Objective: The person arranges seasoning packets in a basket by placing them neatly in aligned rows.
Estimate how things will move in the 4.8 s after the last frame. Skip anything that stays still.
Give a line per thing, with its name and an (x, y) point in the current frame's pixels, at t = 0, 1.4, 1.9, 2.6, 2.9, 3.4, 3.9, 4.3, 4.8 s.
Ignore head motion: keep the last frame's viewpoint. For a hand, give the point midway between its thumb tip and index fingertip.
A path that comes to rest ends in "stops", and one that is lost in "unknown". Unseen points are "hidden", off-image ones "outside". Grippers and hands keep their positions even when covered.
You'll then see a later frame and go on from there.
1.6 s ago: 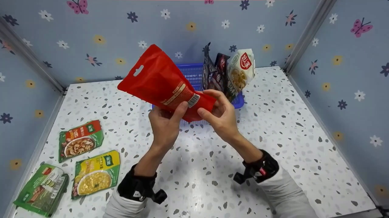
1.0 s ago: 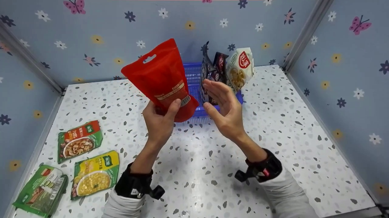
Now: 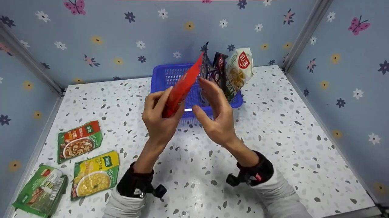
large red spice pouch: (183, 87) (195, 95) (216, 81) (234, 73) (233, 74) (232, 70) (202, 57) (189, 61) (189, 63)
left hand: (173, 92) (181, 99) (183, 101) (174, 104) (173, 108) stops
right hand: (194, 91) (202, 90) (224, 79) (245, 71) (244, 72) (240, 66) (202, 56) (187, 56) (188, 60)

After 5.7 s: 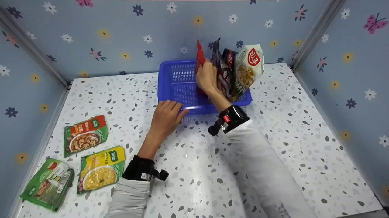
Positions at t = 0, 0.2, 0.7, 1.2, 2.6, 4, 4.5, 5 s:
large red spice pouch: (199, 62) (200, 63) (201, 62) (204, 69) stops
yellow and green soup packet: (101, 170) (101, 170) (101, 170) (101, 170) (101, 170) (101, 170) (101, 170) (109, 168)
left hand: (180, 106) (180, 106) (180, 107) (180, 106) (180, 106) (166, 112) (128, 136) (106, 155)
right hand: (197, 61) (197, 61) (199, 52) (194, 42) (198, 102) (201, 107) stops

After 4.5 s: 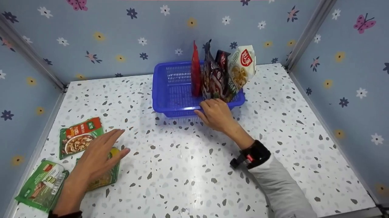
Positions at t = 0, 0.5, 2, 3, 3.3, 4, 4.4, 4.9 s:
yellow and green soup packet: (107, 173) (102, 169) (107, 168) (169, 115) (181, 106) (196, 104) stops
left hand: (123, 137) (101, 157) (107, 151) (152, 104) (163, 95) (178, 93) stops
right hand: (195, 107) (195, 107) (195, 107) (194, 103) (199, 93) (198, 105) stops

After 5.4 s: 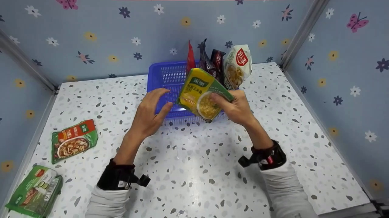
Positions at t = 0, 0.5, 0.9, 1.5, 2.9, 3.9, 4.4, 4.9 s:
yellow and green soup packet: (203, 95) (210, 89) (210, 88) (207, 78) (182, 89) (187, 90) stops
left hand: (166, 94) (164, 106) (163, 109) stops
right hand: (207, 96) (214, 89) (214, 89) (209, 83) (185, 89) (189, 90) (184, 92) (188, 84)

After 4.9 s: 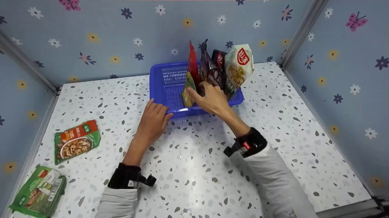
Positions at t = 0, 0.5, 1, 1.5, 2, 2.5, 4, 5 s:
orange and green soup packet: (77, 142) (77, 142) (77, 142) (77, 142) (77, 142) (77, 142) (82, 138) (88, 143)
left hand: (167, 109) (166, 109) (166, 109) (166, 108) (159, 106) (104, 106) (75, 126) (79, 125)
right hand: (190, 84) (199, 97) (198, 104) stops

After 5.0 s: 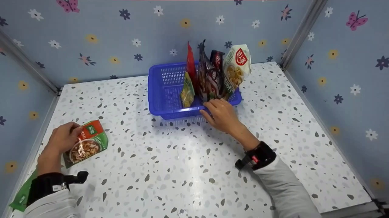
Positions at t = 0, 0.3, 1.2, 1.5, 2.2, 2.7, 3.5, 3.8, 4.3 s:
orange and green soup packet: (85, 144) (92, 142) (128, 100) (145, 94) (177, 97) (179, 99) (182, 104) (184, 106) (185, 107)
left hand: (78, 125) (86, 124) (109, 95) (126, 90) (157, 92) (160, 93) (167, 97) (169, 98) (171, 99)
right hand: (197, 105) (197, 105) (197, 106) (197, 106) (198, 106) (199, 104) (195, 88) (194, 92) (196, 98)

